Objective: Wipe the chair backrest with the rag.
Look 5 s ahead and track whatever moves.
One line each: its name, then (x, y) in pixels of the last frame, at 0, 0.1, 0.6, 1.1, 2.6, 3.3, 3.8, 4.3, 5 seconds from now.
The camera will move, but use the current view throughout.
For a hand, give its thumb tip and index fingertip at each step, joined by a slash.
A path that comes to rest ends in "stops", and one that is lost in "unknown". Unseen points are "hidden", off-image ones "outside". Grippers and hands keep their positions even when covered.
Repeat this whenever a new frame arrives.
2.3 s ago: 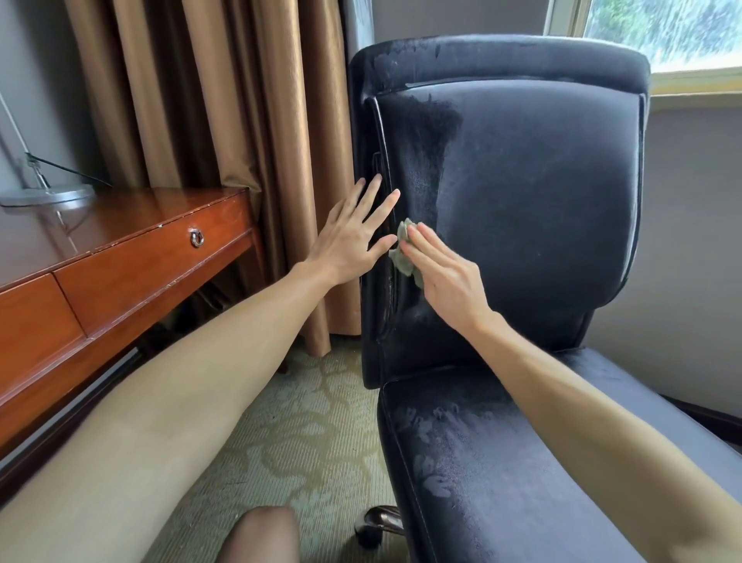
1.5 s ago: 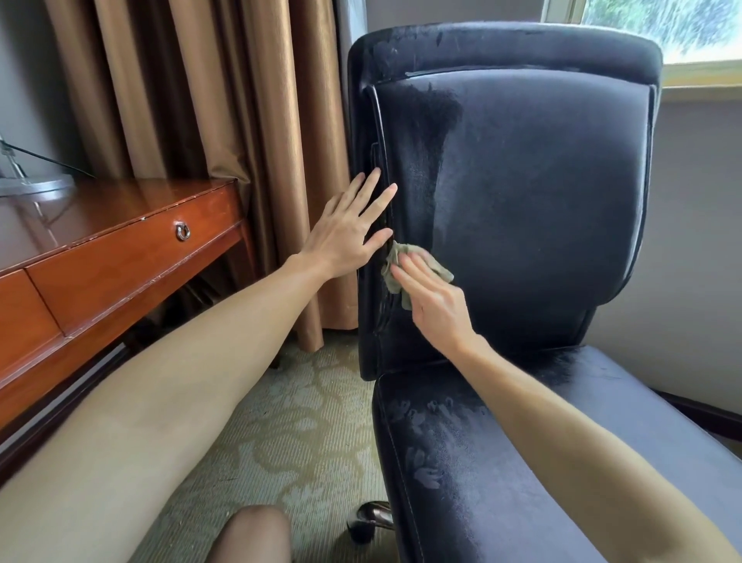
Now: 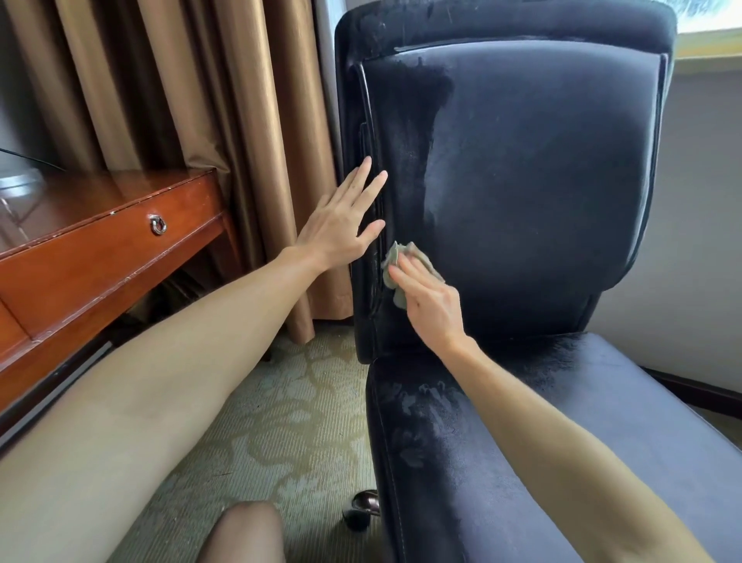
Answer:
small green rag: (403, 268) (400, 310) (370, 299) (380, 304) (362, 246) (376, 243) (381, 168) (446, 57) (464, 32)
black leather office chair: (499, 300) (500, 299) (504, 300) (506, 303) (510, 292) (531, 296) (542, 293) (542, 293) (550, 286)
left hand: (380, 220)/(380, 170) (380, 220)/(381, 170) (378, 221)/(382, 172) (366, 253)/(370, 210) (349, 272)/(359, 235) (358, 260)/(371, 230) (380, 178)/(365, 137) (414, 78)/(447, 36) (426, 38)/(442, 1)
right hand: (408, 280)/(393, 263) (406, 326)/(387, 313) (397, 309)/(371, 305) (390, 287)/(385, 278) (382, 247)/(395, 191) (391, 243)/(416, 195) (384, 155)/(388, 162) (458, 52)/(464, 60) (470, 50)/(458, 32)

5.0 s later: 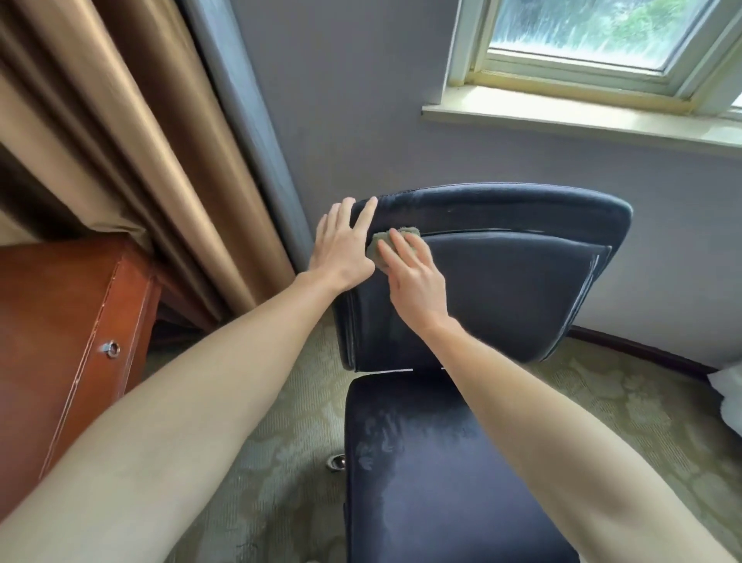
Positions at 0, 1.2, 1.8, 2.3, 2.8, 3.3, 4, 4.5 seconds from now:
small green rag: (390, 246) (378, 274) (391, 269) (382, 279) (421, 256) (391, 254) (460, 241) (483, 232)
black leather office chair: (458, 354) (416, 368) (407, 372) (401, 372) (401, 372) (405, 372) (403, 370) (398, 375)
left hand: (356, 259)/(366, 198) (304, 315)/(314, 235) (292, 331)/(299, 249) (353, 254)/(350, 210) (356, 250)/(352, 215) (346, 266)/(353, 208) (436, 232)/(443, 176) (446, 240)/(451, 184)
right hand: (395, 268)/(384, 246) (389, 288)/(357, 279) (394, 287)/(369, 270) (361, 301)/(351, 274) (419, 271)/(409, 241) (380, 264)/(366, 249) (445, 258)/(442, 226) (476, 246)/(470, 216)

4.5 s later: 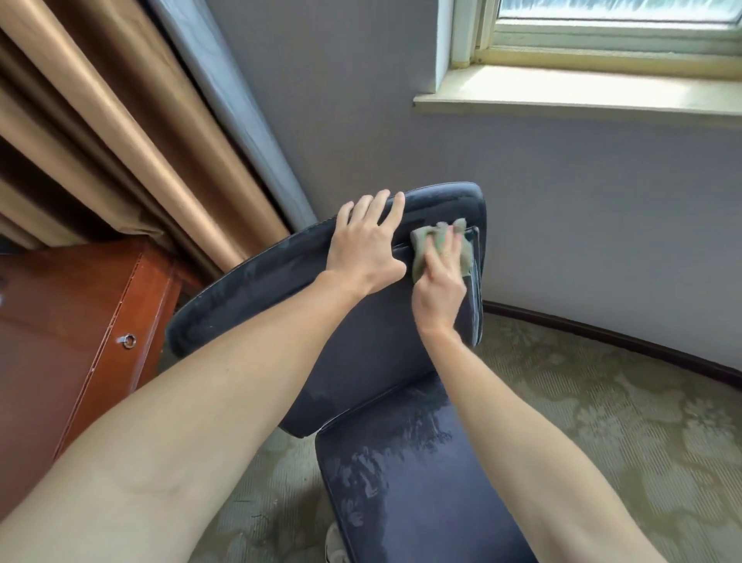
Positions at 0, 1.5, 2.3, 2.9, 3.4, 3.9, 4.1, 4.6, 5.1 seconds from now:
small green rag: (442, 247) (353, 276) (288, 310) (383, 267) (437, 250) (418, 258) (435, 251) (453, 278) (456, 249)
black leather office chair: (380, 383) (351, 404) (338, 410) (359, 397) (377, 388) (377, 389) (376, 385) (409, 369) (411, 368)
left hand: (385, 260)/(396, 196) (241, 315)/(275, 236) (209, 343)/(223, 264) (300, 301)/(277, 236) (356, 266)/(340, 216) (354, 273)/(327, 226) (424, 239)/(427, 196) (440, 236)/(447, 203) (441, 234)/(451, 185)
right hand: (433, 262)/(427, 229) (353, 306)/(329, 276) (296, 341)/(261, 317) (383, 303)/(364, 261) (429, 266)/(423, 239) (416, 280)/(409, 244) (423, 279)/(421, 240) (446, 301)/(445, 266) (446, 266)/(447, 236)

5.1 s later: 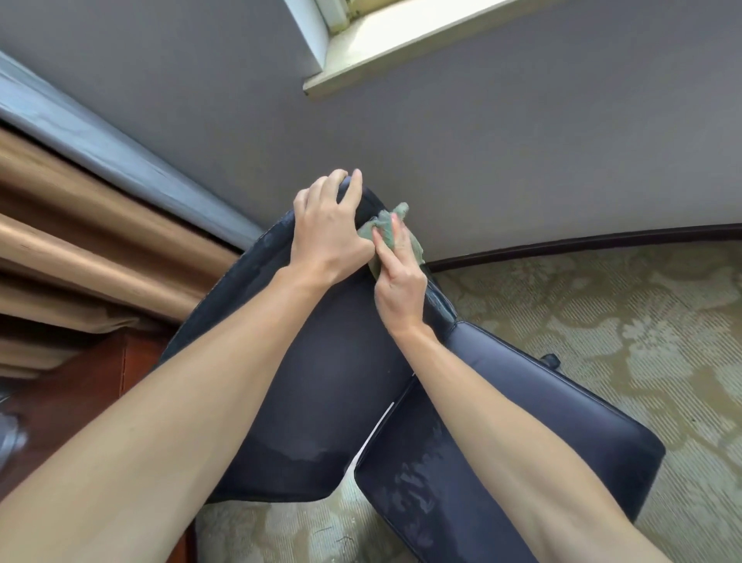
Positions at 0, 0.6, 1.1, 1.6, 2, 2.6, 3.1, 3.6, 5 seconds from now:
small green rag: (391, 238) (407, 257) (448, 310) (420, 277) (429, 286) (436, 303) (451, 319) (440, 300) (427, 301)
black leather office chair: (380, 392) (389, 391) (395, 394) (393, 388) (396, 392) (402, 384) (398, 378) (396, 380) (389, 380)
left hand: (356, 235)/(352, 174) (368, 250)/(371, 189) (382, 256)/(374, 194) (409, 254)/(387, 239) (394, 257)/(384, 245) (402, 254)/(389, 244) (415, 287)/(404, 276) (417, 284)/(404, 276) (414, 296)/(402, 252)
right hand: (389, 259)/(375, 228) (413, 278)/(402, 249) (450, 321)/(449, 294) (425, 297)/(418, 269) (433, 301)/(425, 277) (438, 312)/(435, 293) (458, 323)/(454, 310) (436, 314)/(435, 296) (431, 306)/(421, 291)

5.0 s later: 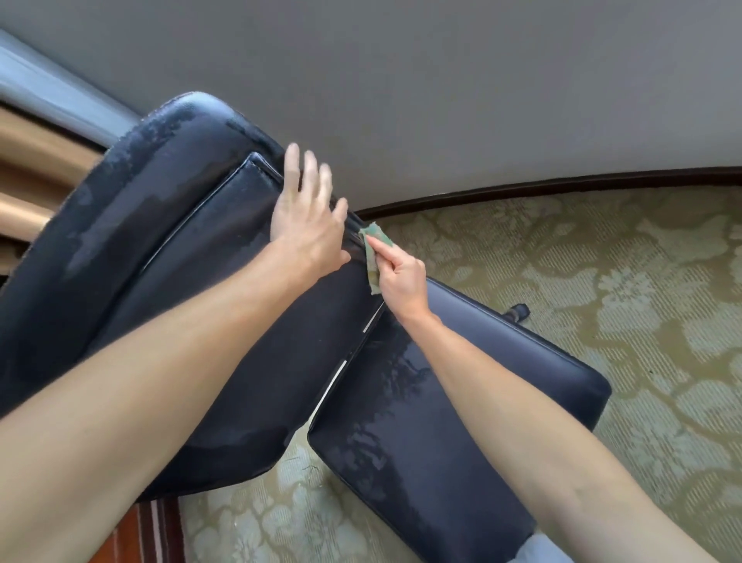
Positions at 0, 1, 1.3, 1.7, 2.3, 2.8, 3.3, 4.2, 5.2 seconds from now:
small green rag: (374, 252) (405, 245) (422, 236) (435, 255) (419, 237) (435, 262) (425, 247) (431, 260) (428, 264)
black leather office chair: (319, 346) (325, 331) (361, 313) (383, 295) (382, 293) (390, 283) (387, 287) (387, 284) (384, 280)
left hand: (354, 247)/(341, 190) (363, 216)/(357, 199) (388, 210)/(387, 184) (387, 217)/(387, 178) (399, 232)/(396, 171) (405, 226)/(392, 184) (407, 231)/(395, 197) (404, 230)/(392, 203) (409, 230)/(397, 209)
right hand: (379, 258)/(368, 240) (411, 246)/(399, 226) (428, 239)/(413, 220) (443, 249)/(431, 238) (423, 246)/(405, 225) (438, 255)/(428, 248) (427, 253)/(413, 239) (435, 259)/(424, 253) (429, 257)/(418, 256)

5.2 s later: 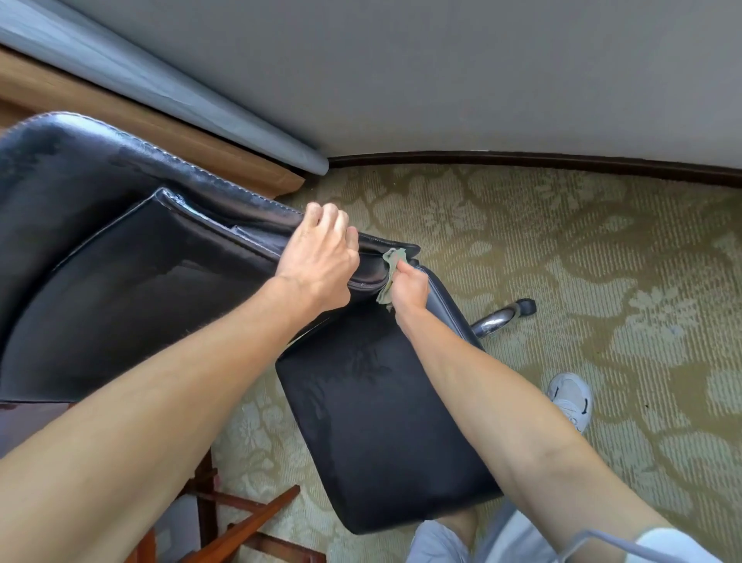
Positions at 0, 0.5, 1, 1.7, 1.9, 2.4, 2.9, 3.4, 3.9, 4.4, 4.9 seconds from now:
small green rag: (392, 273) (384, 285) (352, 299) (268, 268) (242, 264) (129, 210) (5, 136) outside outside (11, 381) (47, 500)
black leather office chair: (296, 319) (290, 320) (267, 347) (186, 401) (173, 410) (161, 415) (141, 418) (146, 418) (147, 444) (127, 488) outside
left hand: (338, 265)/(336, 232) (334, 263)/(329, 236) (286, 258)/(303, 207) (153, 267)/(71, 153) (129, 266)/outside (88, 279)/outside (58, 283)/outside (47, 288)/outside (11, 357)/outside outside outside
right hand: (394, 266)/(384, 261) (388, 285)/(384, 271) (353, 298)/(358, 281) (263, 261)/(267, 243) (238, 251)/(244, 232) (126, 222)/(100, 180) (28, 169)/outside outside (27, 279)/outside (1, 378)/outside (8, 503)/outside

